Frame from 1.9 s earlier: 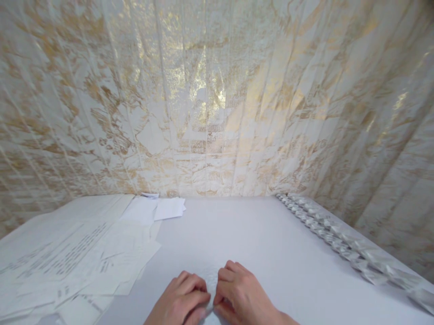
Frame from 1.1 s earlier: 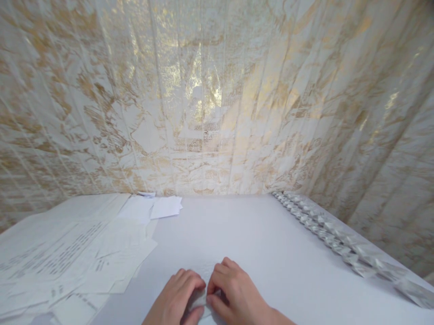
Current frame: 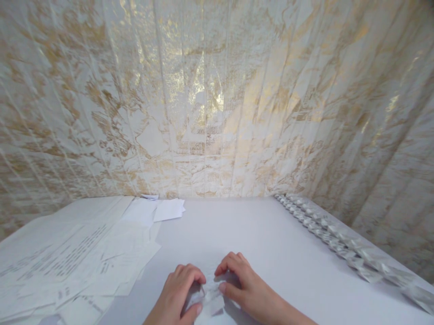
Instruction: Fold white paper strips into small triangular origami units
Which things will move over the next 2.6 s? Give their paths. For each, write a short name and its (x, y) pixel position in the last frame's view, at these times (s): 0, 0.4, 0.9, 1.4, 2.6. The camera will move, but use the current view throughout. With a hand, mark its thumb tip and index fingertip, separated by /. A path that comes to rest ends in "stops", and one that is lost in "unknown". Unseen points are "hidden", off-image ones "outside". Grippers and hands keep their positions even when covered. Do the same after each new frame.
small white folded paper: (211, 299) (208, 294) (211, 307) (209, 291) (210, 288)
left hand: (195, 306)/(205, 292) (205, 299)/(203, 296) (202, 309)/(202, 313) (199, 297)/(200, 306) (200, 290)/(204, 298)
right hand: (224, 295)/(216, 283) (212, 308)/(215, 296) (215, 306)/(218, 299) (218, 294)/(220, 297) (228, 299)/(229, 315)

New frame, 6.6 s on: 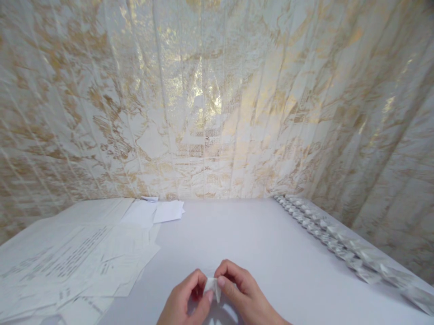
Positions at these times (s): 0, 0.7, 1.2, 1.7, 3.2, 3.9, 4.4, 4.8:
right hand: (217, 278)/(216, 287) (217, 297)/(209, 303) (218, 287)/(216, 285) (226, 286)/(216, 297) (212, 287)/(214, 286) (213, 282)/(216, 294) (211, 279)/(217, 289) (218, 280)/(215, 278)

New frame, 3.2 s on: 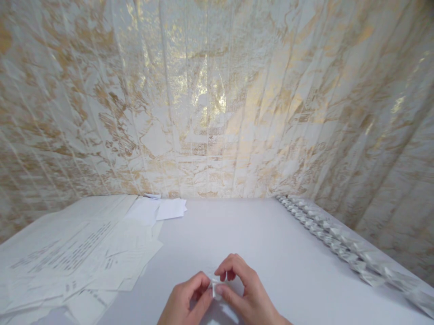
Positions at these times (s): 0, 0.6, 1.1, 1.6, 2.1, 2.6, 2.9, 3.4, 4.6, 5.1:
small white folded paper: (215, 287) (216, 290) (214, 284) (216, 277) (215, 279) (216, 283) (214, 283) (215, 284) (212, 288) (215, 284)
left hand: (218, 283)/(209, 303) (217, 284)/(205, 306) (216, 276)/(204, 298) (213, 277)/(213, 273) (213, 278)/(210, 285) unknown
right hand: (215, 284)/(217, 283) (215, 279)/(219, 291) (214, 277)/(219, 287) (221, 278)/(217, 275) (219, 280)/(218, 284) (218, 280)/(220, 289) (219, 277)/(225, 282) (222, 271)/(222, 265) (214, 292)/(218, 297) (214, 281)/(221, 284)

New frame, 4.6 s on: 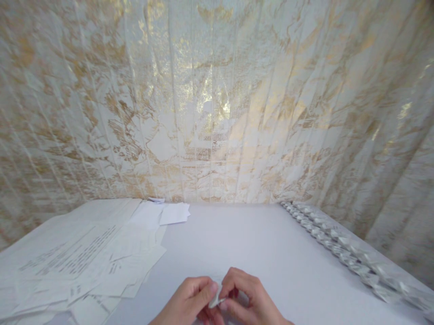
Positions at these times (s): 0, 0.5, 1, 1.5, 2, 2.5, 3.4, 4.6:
small white folded paper: (216, 297) (219, 293) (219, 293) (219, 282) (218, 287) (219, 289) (218, 292) (220, 297)
left hand: (220, 279)/(219, 305) (224, 291)/(219, 310) (225, 289)/(223, 311) (219, 286)/(217, 286) (219, 287)/(219, 292) (217, 287)/(219, 289) (225, 292)/(215, 309) (215, 300)/(216, 297)
right hand: (218, 301)/(222, 306) (218, 290)/(225, 292) (217, 286)/(223, 289) (225, 273)/(224, 278) (218, 293)/(221, 291) (222, 284)/(222, 288) (218, 289)/(221, 294) (218, 290)/(221, 293)

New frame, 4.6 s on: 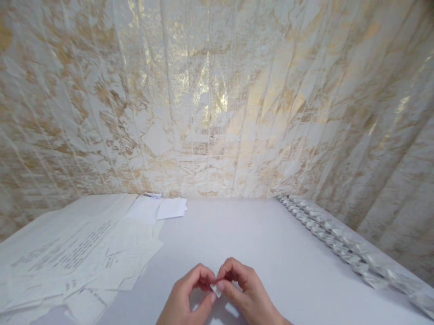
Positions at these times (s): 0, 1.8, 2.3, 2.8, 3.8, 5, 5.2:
small white folded paper: (216, 289) (211, 286) (216, 283) (215, 289) (214, 285) (215, 283) (215, 277)
left hand: (212, 292)/(213, 289) (213, 271)/(207, 295) (219, 281)/(208, 298) (218, 282)/(207, 300) (217, 280)/(211, 290) (215, 279)/(214, 297) (213, 278)/(216, 289)
right hand: (215, 283)/(218, 285) (215, 292)/(212, 291) (216, 279)/(222, 286) (215, 282)/(220, 273) (216, 281)/(218, 287) (215, 284)/(219, 294) (218, 278)/(218, 281)

